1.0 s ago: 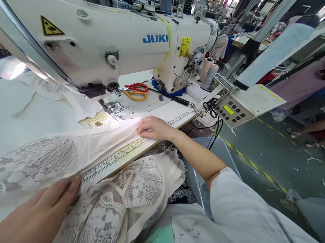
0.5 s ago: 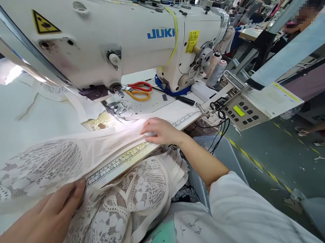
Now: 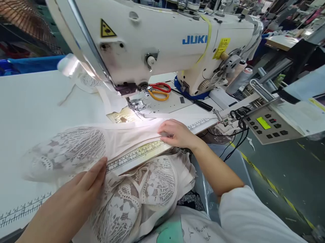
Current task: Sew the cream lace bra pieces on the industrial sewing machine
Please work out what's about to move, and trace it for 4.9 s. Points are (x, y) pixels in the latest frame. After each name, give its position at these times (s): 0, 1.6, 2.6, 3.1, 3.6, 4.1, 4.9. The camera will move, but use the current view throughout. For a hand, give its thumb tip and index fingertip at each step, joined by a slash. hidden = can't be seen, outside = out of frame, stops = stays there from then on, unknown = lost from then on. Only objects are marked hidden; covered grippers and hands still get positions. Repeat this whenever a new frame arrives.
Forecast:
cream lace bra: (91, 146) (92, 145) (87, 151) (89, 149) (88, 150) (99, 144) (92, 144)
left hand: (77, 190)/(106, 171) (77, 191)/(103, 173) (84, 190)/(105, 171) (103, 170)/(101, 170) (102, 169)/(104, 170) (103, 163)/(101, 163) (102, 163)/(98, 169)
right hand: (161, 138)/(158, 136) (162, 138)/(161, 140) (163, 140)/(164, 143) (162, 140)/(160, 144) (162, 140)/(160, 144) (167, 128)/(160, 130) (153, 158)/(145, 160)

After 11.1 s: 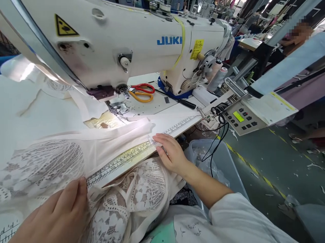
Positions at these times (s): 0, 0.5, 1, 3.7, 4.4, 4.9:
cream lace bra: hidden hidden (50, 162) (58, 177) (31, 190) (46, 186)
right hand: (158, 147)/(150, 140) (160, 147)/(152, 141) (138, 172)/(131, 172) (168, 105)/(168, 105) (159, 105)/(159, 104) (166, 101)/(166, 102)

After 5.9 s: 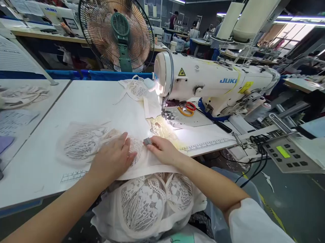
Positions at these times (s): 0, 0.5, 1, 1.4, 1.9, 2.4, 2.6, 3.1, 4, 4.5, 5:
cream lace bra: (129, 154) (120, 161) (118, 161) (118, 161) (120, 163) (119, 162) (119, 162) (117, 161) (117, 164) (117, 163) (118, 162)
small flat gray marking chalk: (147, 142) (132, 139) (114, 137) (113, 136) (122, 138) (118, 136) (119, 137) (129, 134) (124, 141) (122, 140) (131, 141)
left hand: (134, 151)/(130, 144) (120, 151)/(118, 143) (119, 154)/(118, 142) (120, 153)/(117, 143) (120, 153)/(119, 140) (120, 152)/(118, 140) (119, 152)/(117, 140) (116, 152)/(115, 144) (127, 163)/(128, 147) stops
right hand: (149, 146)/(153, 150) (137, 142)/(137, 144) (118, 140)/(113, 136) (119, 142)/(116, 140) (131, 142)/(129, 142) (125, 140)/(120, 138) (127, 141)/(124, 141) (135, 137)/(134, 139) (132, 145)/(129, 144) (130, 145)/(126, 143) (139, 145)/(136, 147)

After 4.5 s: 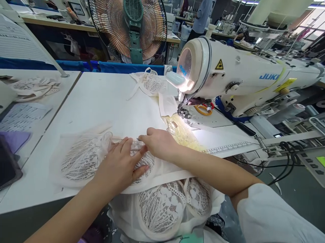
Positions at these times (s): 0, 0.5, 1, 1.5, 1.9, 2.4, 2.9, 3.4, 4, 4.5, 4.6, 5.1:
cream lace bra: (135, 164) (136, 163) (137, 165) (137, 164) (137, 163) (137, 163) (137, 164) (133, 160) (125, 159) (123, 159) (124, 159) (127, 158)
small flat gray marking chalk: (139, 139) (148, 141) (148, 141) (154, 143) (153, 141) (157, 143) (160, 144) (172, 140) (154, 141) (167, 140) (165, 140) (173, 144)
left hand: (145, 163)/(145, 147) (145, 162)/(145, 146) (152, 164)/(150, 147) (153, 164)/(152, 149) (153, 164)/(152, 149) (153, 163)/(152, 149) (154, 164)/(152, 149) (145, 158)/(148, 145) (163, 161)/(161, 146) stops
right hand: (147, 144)/(142, 142) (157, 145)/(153, 146) (154, 145)/(149, 143) (160, 147)/(159, 149) (162, 145)/(157, 145) (164, 147)/(160, 149) (167, 148)/(163, 149) (174, 142)/(174, 147) (161, 145)/(158, 144) (175, 143)/(168, 142) (173, 144)/(166, 142) (180, 147)/(175, 147)

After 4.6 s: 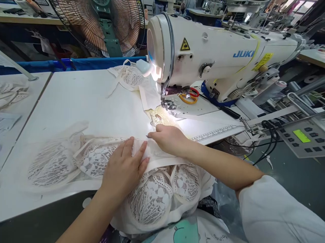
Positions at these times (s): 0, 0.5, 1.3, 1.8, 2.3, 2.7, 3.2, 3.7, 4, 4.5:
cream lace bra: (102, 161) (104, 160) (109, 161) (108, 162) (109, 160) (109, 161) (110, 160) (116, 162) (115, 161) (120, 157)
small flat gray marking chalk: (148, 136) (156, 139) (152, 137) (163, 137) (152, 138) (163, 137) (169, 138) (171, 136) (166, 138) (178, 136)
left hand: (145, 157)/(144, 143) (146, 157)/(145, 142) (162, 160)/(155, 145) (162, 160)/(160, 143) (163, 160)/(158, 143) (163, 160)/(159, 143) (162, 160)/(158, 143) (180, 156)/(171, 140) (180, 158)/(172, 142) (179, 157)/(175, 141)
right hand: (155, 139)/(149, 137) (163, 140)/(159, 142) (158, 141)/(154, 140) (170, 139)/(167, 141) (161, 140)/(158, 142) (170, 138)/(166, 140) (176, 138)/(173, 141) (176, 136)/(173, 137) (173, 139)/(171, 142) (186, 138)/(183, 140)

